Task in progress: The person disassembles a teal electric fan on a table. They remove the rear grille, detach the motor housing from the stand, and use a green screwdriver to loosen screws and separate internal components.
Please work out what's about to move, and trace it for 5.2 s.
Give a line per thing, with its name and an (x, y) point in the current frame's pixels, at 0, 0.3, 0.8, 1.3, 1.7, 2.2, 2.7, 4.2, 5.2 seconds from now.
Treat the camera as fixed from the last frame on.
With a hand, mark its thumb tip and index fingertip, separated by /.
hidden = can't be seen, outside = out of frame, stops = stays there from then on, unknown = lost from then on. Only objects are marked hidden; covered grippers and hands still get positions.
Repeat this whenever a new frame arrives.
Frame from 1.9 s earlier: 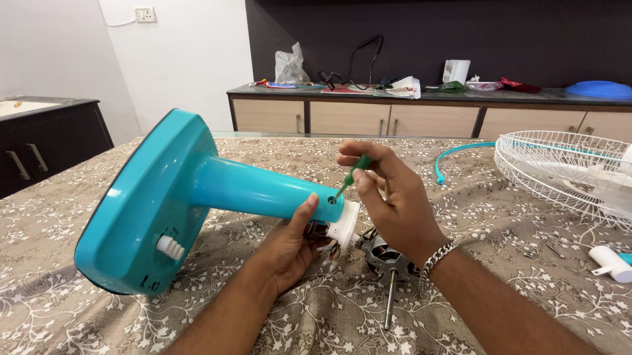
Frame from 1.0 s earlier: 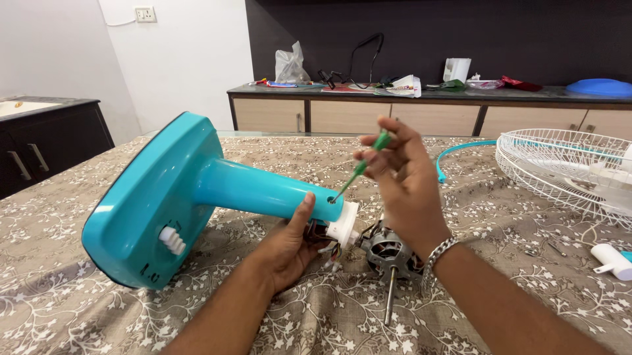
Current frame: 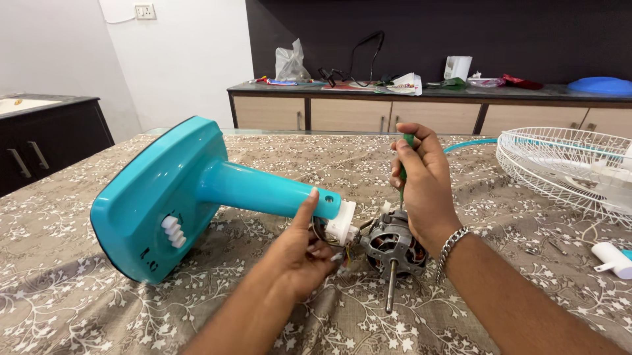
green screwdriver: (404, 166) (393, 152) (349, 201) (337, 188) (368, 153) (384, 164) (386, 167) (373, 176) (386, 170)
long metal bolt: (329, 199) (329, 199) (334, 182) (339, 165) (344, 153) (356, 159) (352, 160) (349, 165) (348, 166)
left hand: (312, 192)/(318, 219) (314, 193)/(324, 218) (318, 196)/(332, 215) (317, 194)/(327, 220) (317, 225)/(309, 249) (330, 189)/(338, 166) (351, 163)/(344, 154) (347, 169)/(348, 149) (335, 173)/(335, 164)
right hand: (400, 144)/(399, 130) (376, 155)/(368, 157) (331, 210)/(329, 190) (330, 195)/(342, 187) (352, 158)/(350, 161) (363, 166)/(354, 162) (358, 167)/(352, 173) (352, 179)/(351, 195) (356, 173)/(351, 172)

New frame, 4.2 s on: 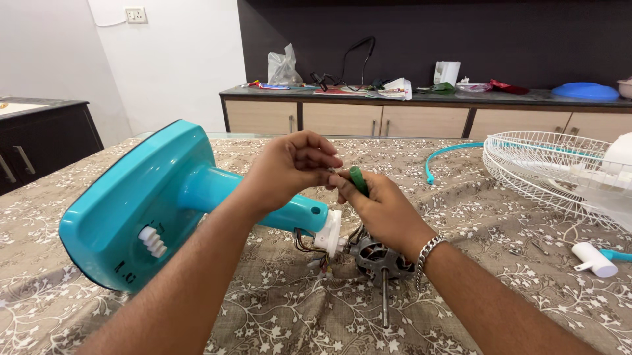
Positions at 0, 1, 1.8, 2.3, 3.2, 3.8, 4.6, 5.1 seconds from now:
green screwdriver: (358, 181) (370, 175) stops
left hand: (332, 174)/(333, 155) (320, 178)/(321, 169) (325, 178)/(329, 161) (318, 166)/(312, 149) (325, 187)/(322, 165) (326, 182)/(315, 153) (329, 196)/(322, 157) (324, 184)/(323, 179)
right hand: (337, 185)/(337, 201) (341, 179)/(336, 177) (341, 173)/(346, 206) (347, 173)/(340, 192) (345, 175)/(342, 197) (346, 175)/(342, 194) (346, 173)/(346, 200) (345, 165)/(343, 201)

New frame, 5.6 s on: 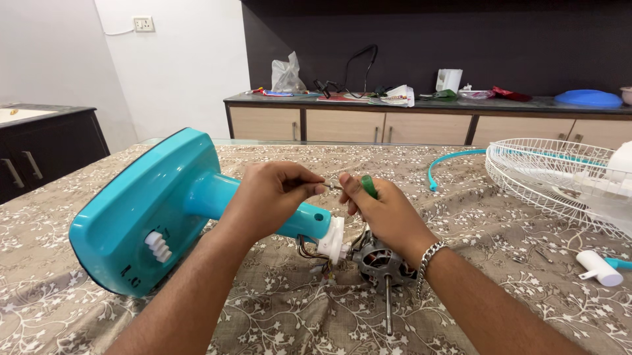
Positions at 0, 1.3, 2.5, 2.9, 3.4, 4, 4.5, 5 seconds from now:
green screwdriver: (368, 187) (367, 187) (372, 181) (367, 185) (368, 188) (442, 162) (590, 260) (513, 217)
long metal bolt: (334, 186) (329, 184) (332, 179) (333, 181) (339, 190) (396, 163) (563, 276) hidden
left hand: (320, 188)/(320, 182) (319, 186)/(318, 178) (319, 182)/(320, 175) (320, 183)/(320, 176) (329, 193)/(318, 201) (318, 164)/(311, 181) (238, 200)/(242, 213) (293, 195)/(292, 218)
right hand: (342, 182)/(346, 211) (336, 188)/(344, 208) (341, 183)/(349, 188) (347, 178)/(338, 201) (348, 183)/(342, 204) (406, 176)/(409, 175) (557, 282)/(574, 275) (483, 227)/(493, 243)

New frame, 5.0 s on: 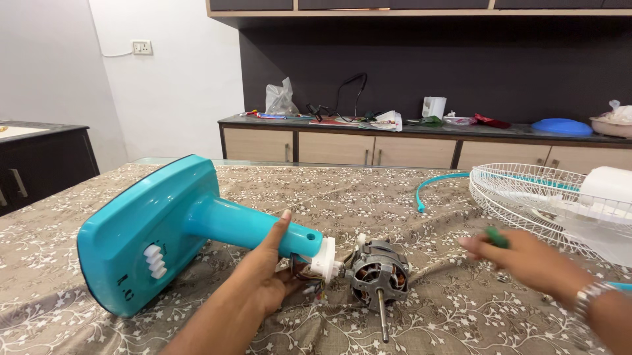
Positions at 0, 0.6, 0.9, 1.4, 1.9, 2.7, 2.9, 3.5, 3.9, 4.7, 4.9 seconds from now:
teal fan stand: (183, 227) (174, 220) (178, 216) (159, 213) (129, 222) (191, 226) (194, 226) (189, 232) stops
green screwdriver: (497, 239) (401, 240) (402, 238) (417, 228) (417, 171) (409, 221) (427, 231) (426, 237) (416, 234) (412, 240) (407, 240)
fan motor with white bracket: (377, 272) (381, 275) (384, 278) (387, 277) (369, 216) (355, 246) (373, 247) (373, 248) (374, 249) (358, 251) (358, 248)
left hand: (287, 216)/(285, 238) (289, 217)/(286, 231) (295, 219)/(290, 231) (270, 182)/(278, 193) (249, 172)/(247, 171) (271, 218)/(296, 247) (286, 238)/(301, 253) (339, 274)/(308, 234) (356, 262)/(351, 227) (349, 271)/(345, 218) (353, 271)/(338, 198)
right hand: (469, 248)/(480, 264) (387, 241)/(401, 269) (391, 246)/(402, 268) (394, 236)/(404, 254) (383, 206)/(371, 174) (379, 252)/(366, 208) (397, 259)/(384, 215) (397, 252)/(394, 220) (390, 254)/(384, 217) (387, 246)/(383, 229) (392, 244)/(389, 238)

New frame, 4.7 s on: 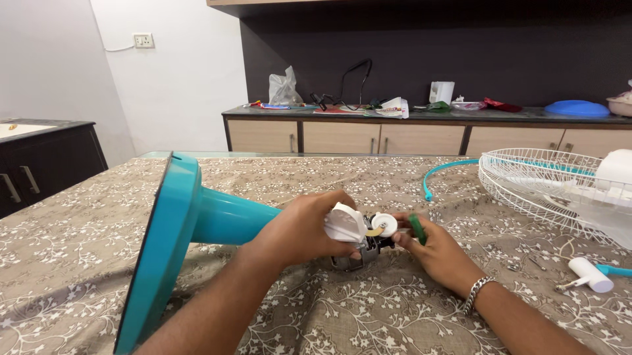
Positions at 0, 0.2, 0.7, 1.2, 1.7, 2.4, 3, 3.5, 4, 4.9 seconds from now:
green screwdriver: (418, 229) (413, 229) (444, 200) (426, 211) (409, 216) (392, 215) (399, 216) (394, 214) (399, 211) (394, 214)
left hand: (354, 260)/(349, 207) (358, 260)/(342, 187) (360, 269)/(341, 201) (358, 267)/(347, 217) stops
right hand: (392, 235)/(389, 218) (398, 233)/(395, 227) (435, 202)/(426, 197) (419, 210)/(419, 208) (398, 224)/(404, 205) (395, 215)/(387, 191) (393, 222)/(395, 203) (391, 224)/(386, 196) (398, 218)/(395, 185) (391, 223)/(385, 201)

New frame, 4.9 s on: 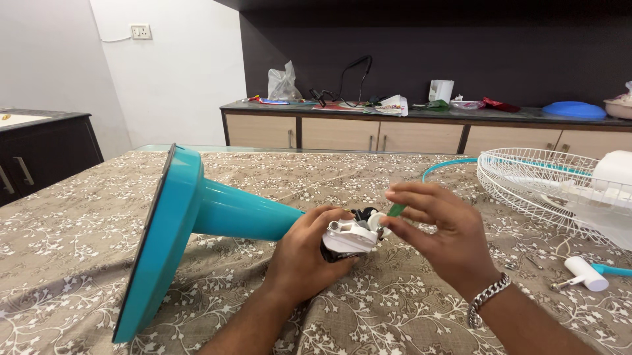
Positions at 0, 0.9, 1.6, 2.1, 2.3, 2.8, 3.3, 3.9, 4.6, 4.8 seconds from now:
green screwdriver: (394, 212) (396, 212) (397, 213) (394, 214) (394, 215) (396, 214) (397, 215) (398, 210) (410, 236) (404, 238)
right hand: (391, 220)/(386, 199) (402, 213)/(395, 189) (397, 217)/(395, 193) (396, 224)/(394, 199) (385, 228)/(386, 201) (399, 220)/(399, 200) (394, 226)/(396, 199) (392, 220)/(396, 194) (378, 244)/(382, 232) (377, 242)/(378, 232)

